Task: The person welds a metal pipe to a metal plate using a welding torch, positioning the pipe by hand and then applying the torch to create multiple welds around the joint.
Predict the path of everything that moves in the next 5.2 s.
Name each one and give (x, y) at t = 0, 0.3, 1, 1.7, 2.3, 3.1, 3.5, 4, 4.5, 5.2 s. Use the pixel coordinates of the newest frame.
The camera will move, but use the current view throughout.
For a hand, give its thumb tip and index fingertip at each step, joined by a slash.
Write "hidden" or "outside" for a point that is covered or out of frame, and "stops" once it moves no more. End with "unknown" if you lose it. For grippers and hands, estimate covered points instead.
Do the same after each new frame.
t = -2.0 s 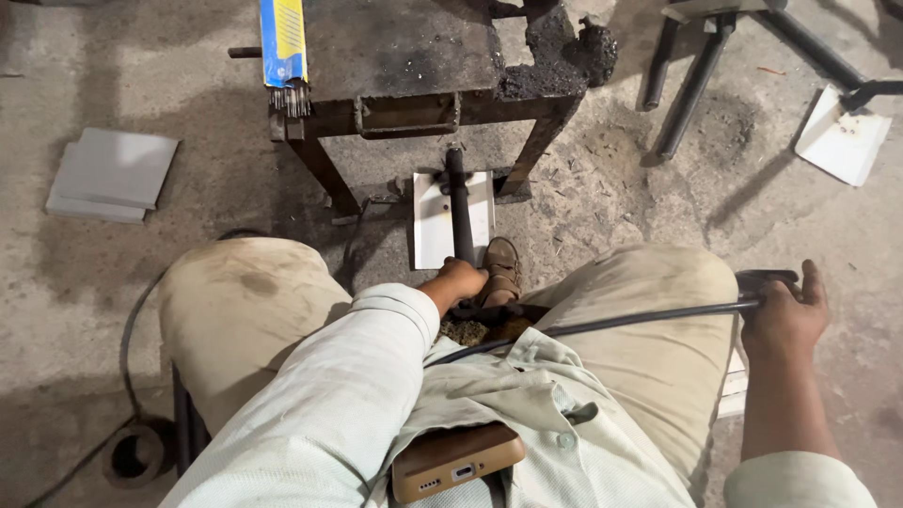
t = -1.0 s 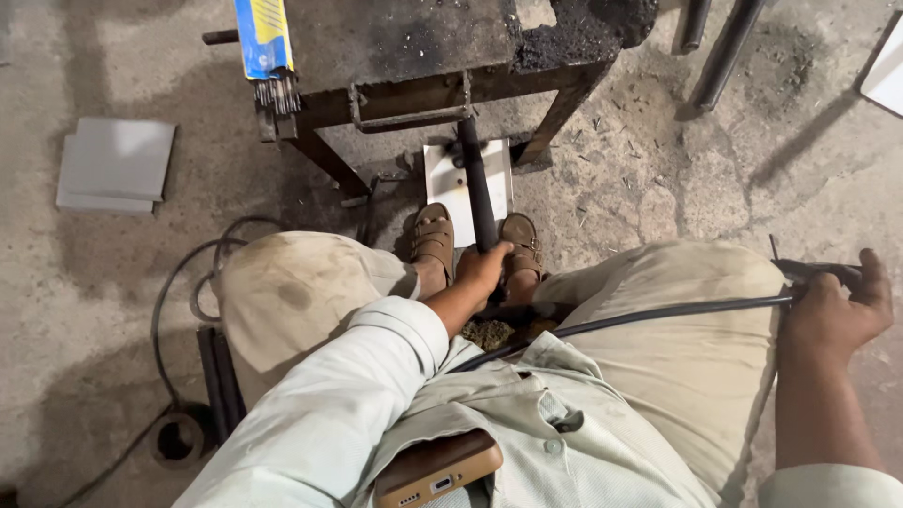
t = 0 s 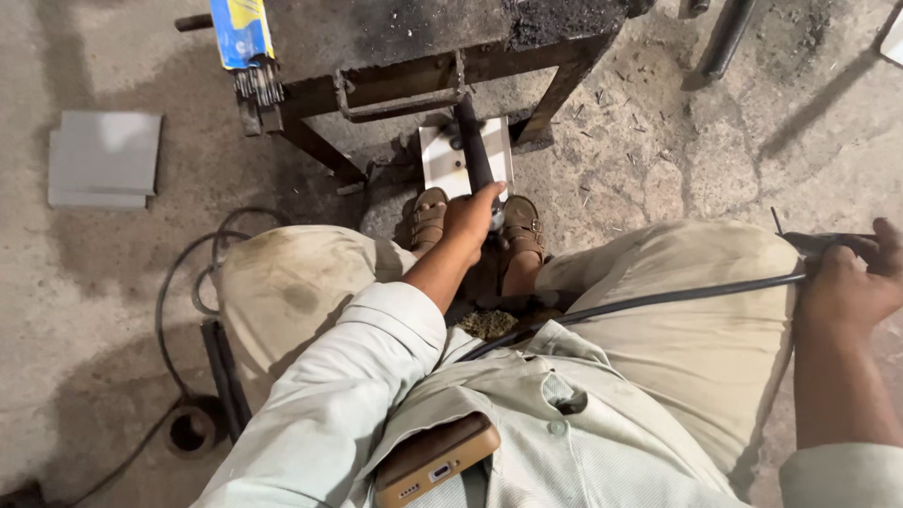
black metal pipe with white plate (shovel assembly): (473, 152) (475, 163) (478, 165) (481, 179) (479, 166) (472, 187) (472, 187) (469, 150) (484, 172) (415, 279)
black welding torch (electrode holder) with cable: (827, 248) (833, 245) (834, 248) (838, 250) (849, 264) (875, 280) outside (870, 262) (858, 276) (856, 263)
left hand: (499, 182)/(494, 206) (499, 197)/(482, 218) (515, 301)/(527, 238) (400, 166)/(362, 151) (505, 304)/(533, 250) (378, 201)/(311, 157) (389, 206)/(337, 157) (441, 204)/(484, 170) (491, 147)/(495, 112) outside
right hand: (829, 260)/(875, 228) (833, 254)/(873, 221) (838, 252)/(872, 222) (839, 250)/(874, 223) (849, 264)/(882, 237) (856, 284)/(893, 256) outside (884, 284)/outside (872, 283)/(883, 259) (861, 257)/(878, 241)

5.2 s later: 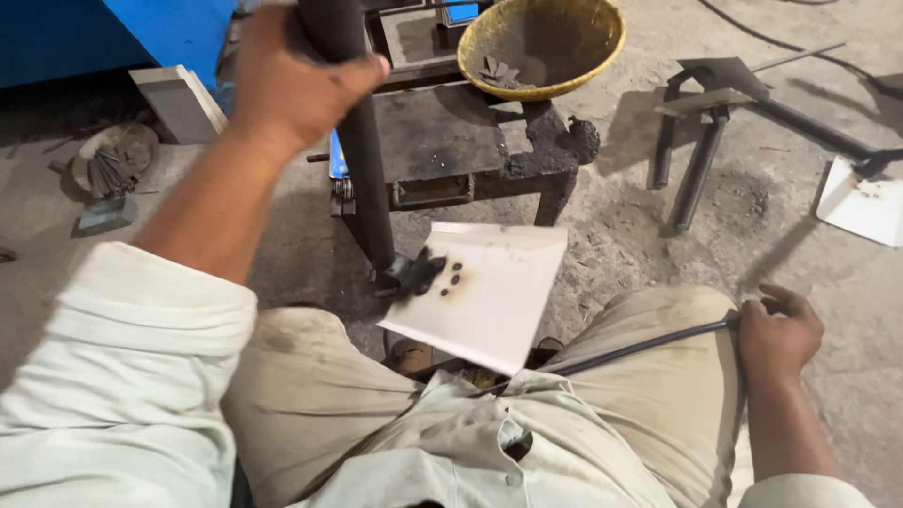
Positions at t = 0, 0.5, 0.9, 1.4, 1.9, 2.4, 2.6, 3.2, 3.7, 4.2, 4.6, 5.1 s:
black metal pipe with white plate (shovel assembly): (416, 275) (425, 181) (441, 137) (422, 136) stops
black welding torch (electrode holder) with cable: (755, 310) (748, 298) (753, 301) (739, 296) hidden hidden hidden hidden hidden hidden (737, 292) (737, 292)
small flat gray metal piece: hidden hidden hidden hidden hidden hidden hidden hidden hidden hidden (458, 154) (419, 171)
left hand: (380, 69)/(349, 58) (406, 1)/outside (428, 56)/(420, 11) (427, 56)/outside (374, 79)/(339, 8) (383, 158)/(364, 147) (387, 156)/(365, 142) (414, 148)/(402, 125) (418, 152)/(408, 132) (428, 149)/(429, 157) (446, 158)/(460, 170) (419, 175)/(420, 168)
right hand: (754, 303)/(764, 293) (756, 296)/(757, 286) (759, 302)/(762, 297) (765, 302)/(779, 288) (649, 222)/(667, 229) (594, 285)/(616, 251) (567, 173)/(588, 151) (524, 44)/(529, 44) (532, 88)/(541, 80) (517, 45)/outside (457, 176)/(465, 124) (742, 223)/(774, 197)

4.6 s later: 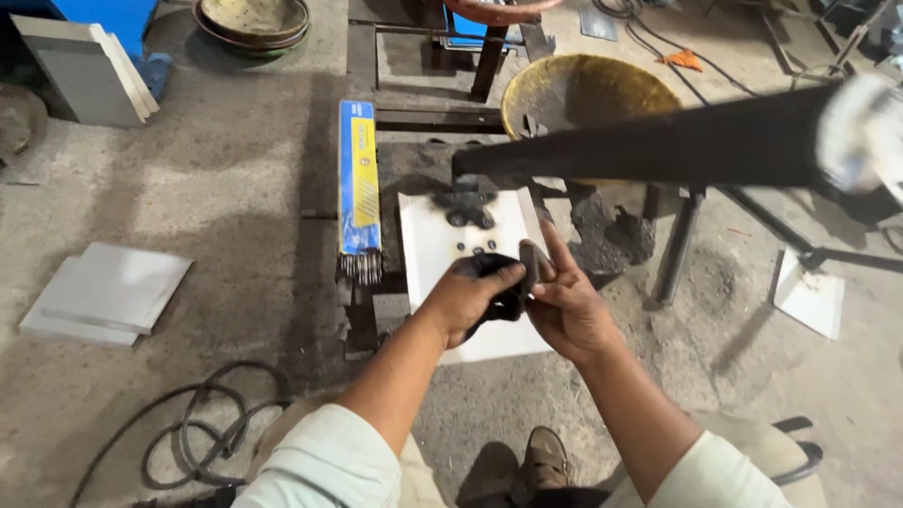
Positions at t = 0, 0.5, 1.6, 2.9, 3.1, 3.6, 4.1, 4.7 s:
black welding torch (electrode holder) with cable: (800, 449) (800, 449) (768, 295) (583, 308) (582, 309) (582, 313) (586, 317) (609, 335)
small flat gray metal piece: (532, 262) (476, 267) (439, 287) (405, 284) stops
left hand: (520, 267)/(526, 277) (479, 275)/(476, 262) (441, 295)/(437, 289) (406, 292)/(399, 291) (406, 291)/(400, 292) (404, 293)/(399, 292) (403, 292)/(400, 293) (408, 294)/(403, 283)
right hand: (537, 294)/(538, 226) (789, 361)/(818, 339) (809, 280)/(761, 252) (566, 334)/(603, 282) (566, 334)/(598, 286) (568, 336)/(596, 289) (574, 333)/(602, 289) (596, 337)/(606, 287)

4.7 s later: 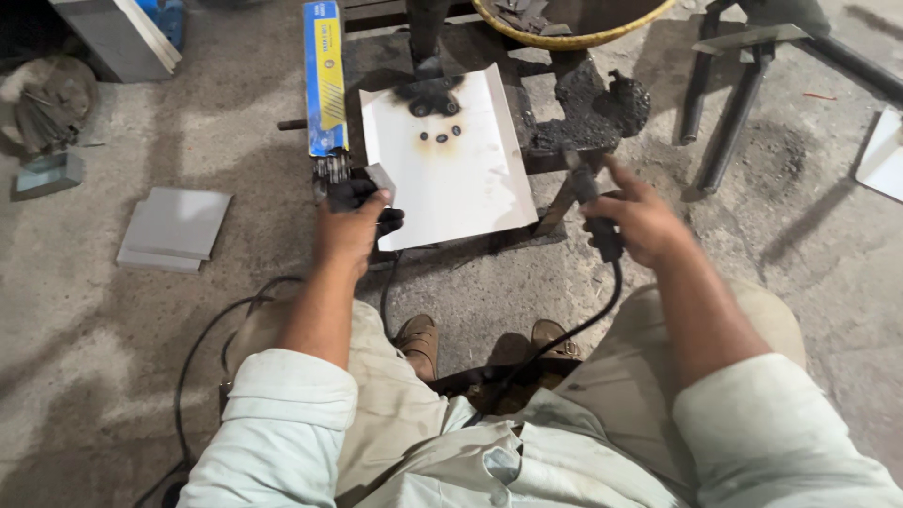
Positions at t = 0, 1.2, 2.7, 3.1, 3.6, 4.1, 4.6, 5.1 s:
black welding torch (electrode holder) with cable: (591, 205) (517, 107) (489, 96) (483, 129) (489, 96) (481, 101) (478, 110) (481, 111)
left hand: (386, 193)/(379, 184) (446, 98)/(422, 95) (463, 64)/(450, 56) (450, 85)/(430, 85) (450, 95)/(422, 85) (447, 98)/(418, 85) (445, 101)/(427, 98) (453, 106)/(429, 93)
right hand: (588, 212)/(605, 157) (529, 60)/(505, 71) (485, 68)/(493, 61) (492, 70)/(480, 66) (499, 57)/(487, 71) (497, 66)/(484, 76) (493, 74)/(482, 84) (502, 77)/(482, 73)

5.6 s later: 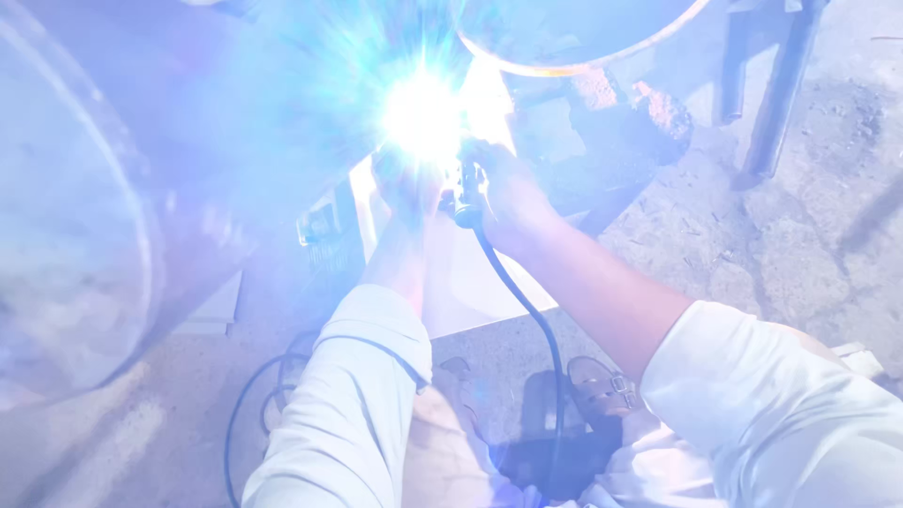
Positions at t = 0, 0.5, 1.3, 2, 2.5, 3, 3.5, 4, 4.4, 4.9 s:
black welding torch (electrode holder) with cable: (468, 176) (462, 170) (480, 158) (533, 150) (501, 176) (456, 169) (455, 164) (457, 166) (455, 169) (455, 173)
left hand: (433, 142)/(406, 128) (425, 137)/(421, 131) (433, 134)/(424, 131) (405, 145)/(389, 142) (386, 164)/(349, 150) (357, 221)/(324, 207) (363, 263)/(358, 268) (381, 277)/(382, 274) (383, 281)/(384, 280) (384, 283)/(381, 281)
right hand: (471, 139)/(476, 136) (461, 137)/(469, 122) (483, 123)/(487, 106) (547, 104)/(529, 119) (484, 169)/(529, 123) (442, 214)/(486, 134) (434, 204)/(470, 119) (436, 207)/(474, 130) (433, 214)/(469, 136) (444, 228)/(454, 148)

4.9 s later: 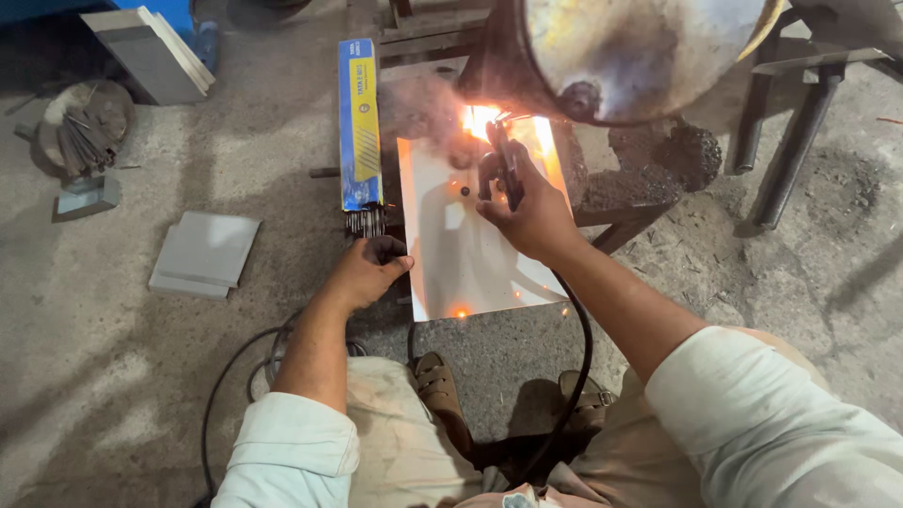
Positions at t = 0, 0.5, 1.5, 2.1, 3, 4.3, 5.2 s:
black welding torch (electrode holder) with cable: (504, 165) (506, 163) (506, 169) (505, 165) (510, 162) (507, 164) (591, 139)
left hand: (411, 261)/(406, 260) (410, 259)/(405, 258) (412, 261)/(407, 256) (413, 263)/(411, 260) (411, 259)/(407, 253) (411, 253)/(392, 240) (350, 214)/(334, 218)
right hand: (483, 214)/(506, 142) (485, 201)/(518, 142) (487, 201)/(518, 140) (485, 201)/(523, 135) (491, 194)/(528, 134) (494, 196)/(520, 136) (621, 95)/(580, 102)

